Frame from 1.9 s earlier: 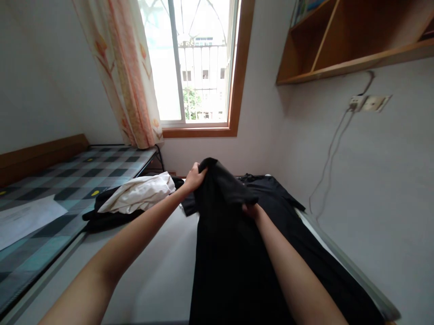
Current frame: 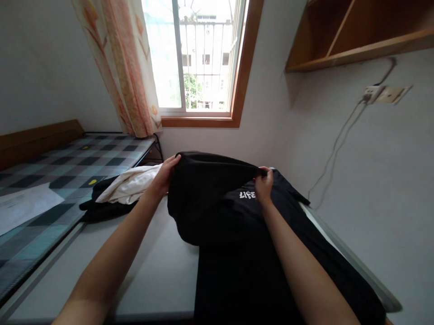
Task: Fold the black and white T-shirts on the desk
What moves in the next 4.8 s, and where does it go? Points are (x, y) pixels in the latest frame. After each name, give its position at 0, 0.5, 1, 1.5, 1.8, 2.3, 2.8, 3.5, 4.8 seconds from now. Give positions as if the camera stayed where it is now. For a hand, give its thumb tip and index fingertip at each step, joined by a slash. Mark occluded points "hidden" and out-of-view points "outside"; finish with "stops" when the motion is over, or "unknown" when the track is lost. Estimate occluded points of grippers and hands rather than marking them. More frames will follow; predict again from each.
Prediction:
black Nike T-shirt: (210, 197) (213, 215) (208, 206) (246, 167) (240, 190) (232, 222) (238, 226) (251, 213) (254, 224)
left hand: (185, 158)/(190, 161) (204, 185)/(200, 184) (202, 177)/(200, 177) (199, 163)/(201, 168) (227, 219)/(228, 167) (206, 189)/(205, 187) (209, 216)/(234, 203) (173, 175)/(180, 174) (208, 183)/(210, 184)
right hand: (255, 172)/(257, 169) (251, 182)/(247, 175) (216, 242)/(207, 233) (280, 144)/(273, 147) unknown

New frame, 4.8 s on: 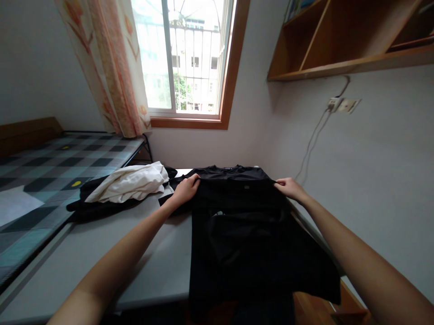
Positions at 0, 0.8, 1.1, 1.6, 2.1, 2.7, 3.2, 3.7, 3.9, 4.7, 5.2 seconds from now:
black Nike T-shirt: (241, 215) (227, 203) (227, 205) (228, 205) (233, 206) (234, 212) (237, 207) (247, 210) (245, 213) (258, 214) (251, 233)
left hand: (200, 180)/(201, 181) (196, 170)/(194, 169) (197, 169)/(197, 167) (195, 174)/(191, 169) (206, 187)/(207, 181) (205, 186)/(206, 183) (213, 225)/(225, 223) (203, 217)/(210, 216) (217, 242)/(224, 238) (202, 190)/(206, 188) (198, 245)/(209, 237)
right hand: (274, 184)/(272, 187) (245, 170)/(245, 170) (246, 169)/(248, 168) (250, 179)/(248, 171) (297, 175)/(296, 179) (243, 190)/(241, 192) (251, 208)/(244, 209) (302, 211)/(301, 212) (286, 237)/(279, 228) (326, 222)/(311, 214) (292, 252)/(289, 247)

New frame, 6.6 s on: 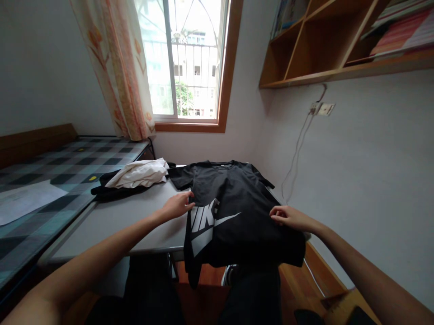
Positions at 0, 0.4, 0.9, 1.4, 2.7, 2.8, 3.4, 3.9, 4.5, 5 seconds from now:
black Nike T-shirt: (234, 209) (232, 210) (228, 209) (227, 207) (225, 206) stops
left hand: (194, 205)/(194, 199) (194, 199)/(195, 191) (188, 194)/(188, 190) (179, 189)/(184, 182) (188, 185)/(191, 181) (188, 186)/(192, 182) (180, 179)/(182, 178) (181, 181)/(180, 178) (184, 180)/(183, 171) (187, 185)/(190, 174)
right hand: (269, 218)/(270, 219) (245, 195)/(243, 196) (241, 194)/(240, 190) (241, 193)/(240, 190) (223, 182)/(222, 181) stops

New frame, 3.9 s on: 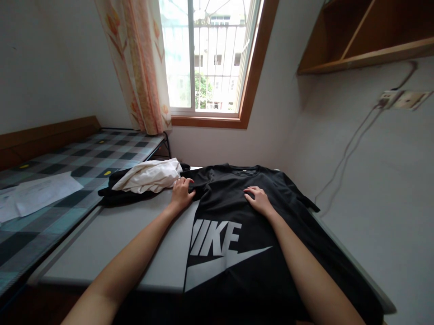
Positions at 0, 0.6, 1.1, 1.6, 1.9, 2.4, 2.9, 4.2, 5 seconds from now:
left hand: (194, 189)/(194, 185) (198, 188)/(198, 177) (202, 195)/(206, 181) (194, 183)/(190, 172) (203, 191)/(203, 179) (200, 185)/(200, 176) (194, 188)/(195, 174) (190, 186)/(189, 180) (196, 186)/(192, 174)
right hand: (246, 194)/(243, 192) (246, 195)/(243, 192) (246, 195)/(243, 192) (246, 195)/(243, 192) (246, 195)/(243, 192) (246, 193)/(243, 192) (207, 204)/(199, 204) (208, 205)/(204, 205) (208, 206)/(205, 206)

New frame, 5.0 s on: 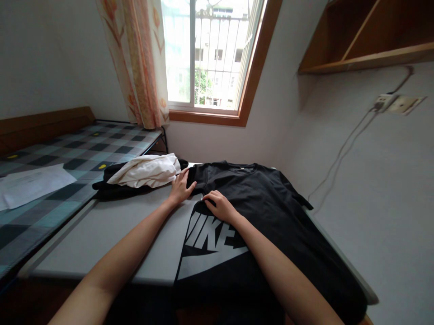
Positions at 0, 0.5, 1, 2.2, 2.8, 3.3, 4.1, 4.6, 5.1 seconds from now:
black Nike T-shirt: (245, 222) (245, 222) (244, 221) (244, 223) (251, 227) (252, 229) (256, 241) (252, 230) (254, 228)
left hand: (193, 182)/(190, 170) (198, 192)/(201, 186) (197, 191)/(199, 191) (197, 191)/(199, 190) (193, 215)/(195, 211) (193, 272)/(195, 252) outside/(199, 293) outside/(196, 315) (227, 231)/(229, 221)
right hand: (205, 201)/(202, 201) (206, 201)/(202, 202) (210, 196)/(206, 197) (270, 212)/(267, 212) (360, 291)/(362, 303) (360, 324)/(355, 313) outside/(415, 322) outside (303, 235)/(298, 230)

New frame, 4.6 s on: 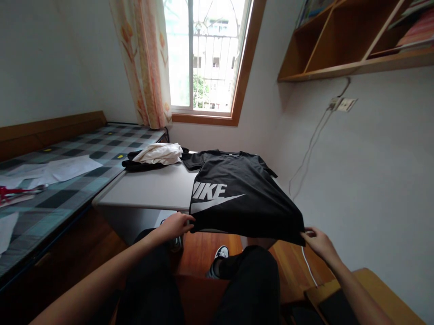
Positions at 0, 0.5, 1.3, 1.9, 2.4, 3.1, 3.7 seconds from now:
left hand: (193, 225)/(197, 224) (216, 182)/(217, 178) (220, 179)/(219, 172) (221, 179)/(220, 172) (221, 179)/(220, 172) (221, 170)/(219, 169) (204, 154)/(205, 154)
right hand: (300, 228)/(305, 232) (264, 185)/(262, 185) (265, 168)/(263, 167) (270, 170)/(271, 169) (284, 161)/(282, 157) (255, 159)/(255, 159) (242, 154)/(247, 156)

